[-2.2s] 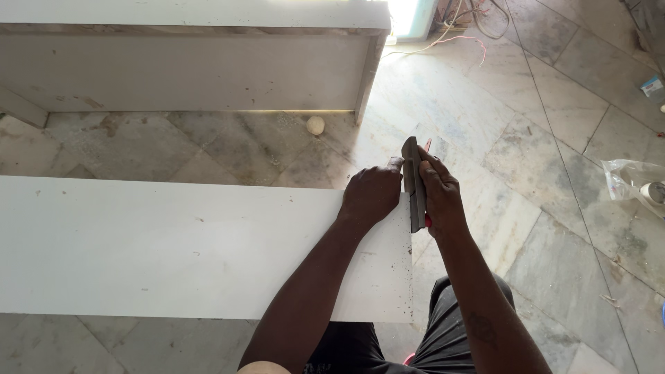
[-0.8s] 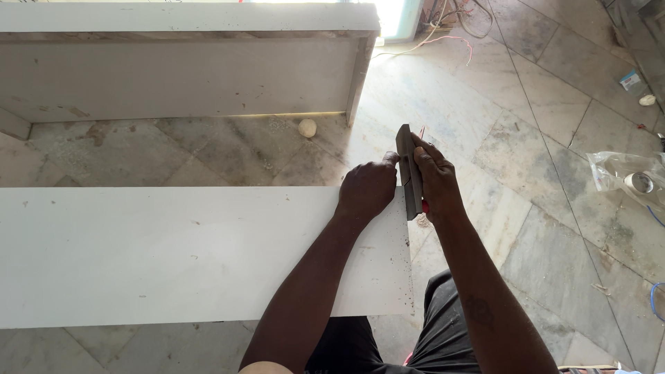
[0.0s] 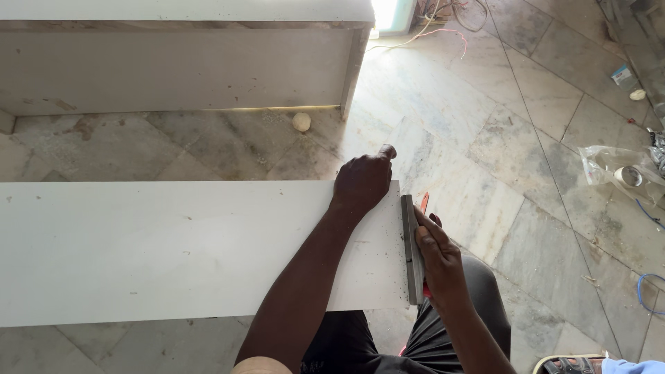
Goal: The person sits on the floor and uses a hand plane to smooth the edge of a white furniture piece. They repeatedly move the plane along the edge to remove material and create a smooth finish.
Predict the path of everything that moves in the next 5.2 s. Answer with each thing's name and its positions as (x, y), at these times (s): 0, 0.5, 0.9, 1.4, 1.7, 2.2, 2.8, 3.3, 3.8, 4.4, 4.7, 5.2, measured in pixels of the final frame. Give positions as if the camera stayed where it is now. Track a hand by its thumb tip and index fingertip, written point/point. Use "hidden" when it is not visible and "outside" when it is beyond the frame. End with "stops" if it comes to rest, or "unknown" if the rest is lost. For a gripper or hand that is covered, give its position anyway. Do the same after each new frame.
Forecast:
metal hand plane with red handles: (414, 248) (406, 173) (412, 239) (411, 193) (410, 186) (416, 251) (416, 283) (411, 174) (416, 252) (437, 272) (432, 283) (414, 262)
left hand: (385, 165)/(390, 155) (380, 168)/(387, 144) (386, 165)/(389, 146) (387, 163)/(390, 145) (384, 163)/(389, 144) (389, 162)/(390, 147) (388, 163)/(389, 145) (388, 164)/(393, 147) (390, 161)/(392, 145) (408, 191)/(395, 187) (409, 185)/(389, 180) (370, 162)/(352, 168)
right hand: (421, 230)/(412, 213) (415, 153)/(404, 139) (422, 218)/(414, 201) (423, 172)/(414, 155) (419, 163)/(407, 149) (426, 231)/(417, 212) (423, 263)/(413, 243) (420, 153)/(409, 139) (426, 235)/(416, 215) (454, 252)/(463, 231) (449, 261)/(440, 239) (427, 241)/(423, 218)

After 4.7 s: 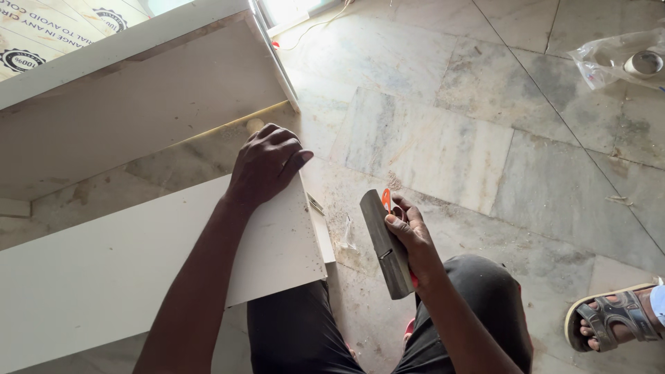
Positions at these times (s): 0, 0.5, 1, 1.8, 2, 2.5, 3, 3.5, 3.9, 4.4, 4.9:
metal hand plane with red handles: (388, 243) (362, 226) (314, 161) (312, 140) (310, 130) (320, 155) (311, 131) (315, 134) (313, 128) (321, 149) (322, 150)
left hand: (311, 152)/(298, 153) (284, 141)/(276, 153) (286, 139)/(281, 147) (290, 136)/(288, 143) (290, 136)/(288, 143) (291, 134)/(290, 142) stops
right hand: (392, 216)/(391, 196) (367, 202)/(364, 179) (311, 134)/(304, 123) (309, 111)/(305, 103) (308, 105)/(304, 97) (313, 120)/(310, 113) (306, 105)/(301, 97) (313, 111)/(308, 103) (311, 106)/(305, 99) (317, 121)/(311, 112) (320, 121)/(312, 113)

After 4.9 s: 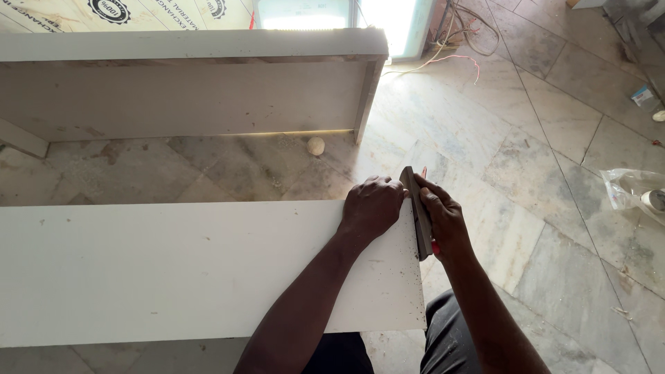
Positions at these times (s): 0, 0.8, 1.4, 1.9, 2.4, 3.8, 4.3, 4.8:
metal hand plane with red handles: (418, 213) (420, 183) (419, 190) (420, 191) (429, 260) (419, 216) (425, 278) (423, 313)
right hand: (427, 187)/(416, 176) (431, 160)/(420, 148) (428, 166)/(418, 155) (428, 168)/(419, 155) (436, 238)/(425, 223) (432, 193)/(419, 183) (434, 254)/(423, 235) (430, 287)/(423, 263)

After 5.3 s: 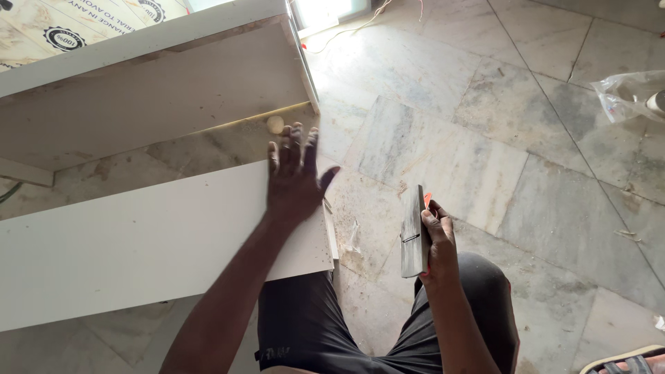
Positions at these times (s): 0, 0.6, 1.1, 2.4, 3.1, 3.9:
metal hand plane with red handles: (416, 232) (429, 232) (393, 248) (372, 251) (363, 257) (348, 191)
left hand: (339, 169)/(315, 131) (439, 294)/(434, 229) (388, 251)/(372, 230) (309, 181)/(300, 150) (313, 173)/(300, 144) (308, 164)/(296, 145)
right hand: (428, 212)/(428, 200) (438, 218)/(446, 210) (404, 273)/(427, 218) (377, 258)/(375, 225) (373, 257)/(366, 226) (355, 184)/(352, 165)

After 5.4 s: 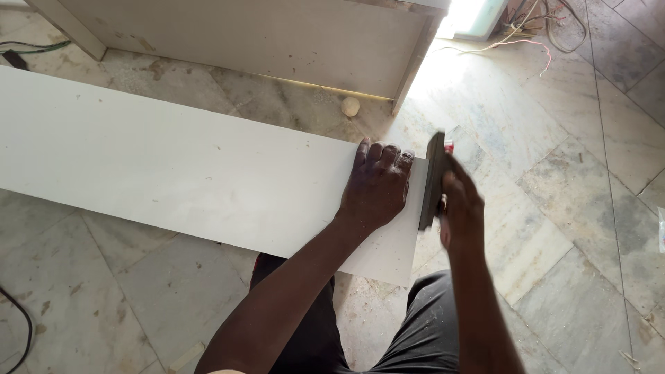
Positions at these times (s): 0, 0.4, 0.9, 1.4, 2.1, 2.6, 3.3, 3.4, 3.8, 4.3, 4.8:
metal hand plane with red handles: (433, 181) (425, 246) (438, 170) (439, 164) (433, 211) (436, 193) (440, 182) (440, 184) (438, 194) (437, 183) (405, 300)
right hand: (452, 177)/(450, 159) (441, 241)/(443, 221) (452, 166)/(450, 146) (454, 158)/(449, 138) (451, 207)/(449, 183) (455, 187)/(452, 167) (454, 181)/(450, 160) (455, 182)/(452, 160) (457, 185)/(453, 163) (456, 178)/(453, 158) (413, 299)/(414, 270)

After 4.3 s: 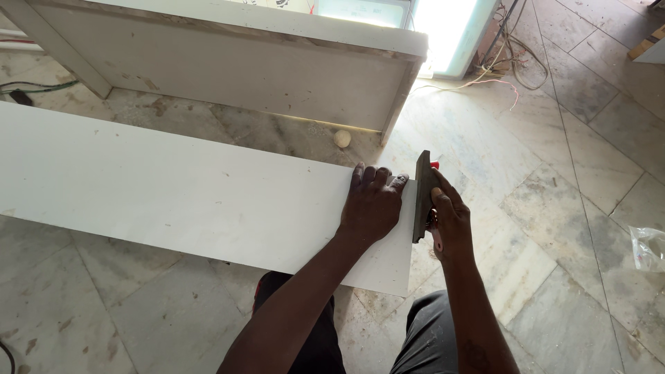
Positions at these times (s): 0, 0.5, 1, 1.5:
metal hand plane with red handles: (423, 196) (399, 307) (402, 335) (399, 342)
left hand: (396, 191)/(402, 173) (399, 193)/(404, 170) (410, 235)/(412, 180) (410, 206)/(411, 188)
right hand: (439, 190)/(436, 173) (406, 305)/(406, 278) (409, 340)/(411, 310) (402, 347)/(403, 317)

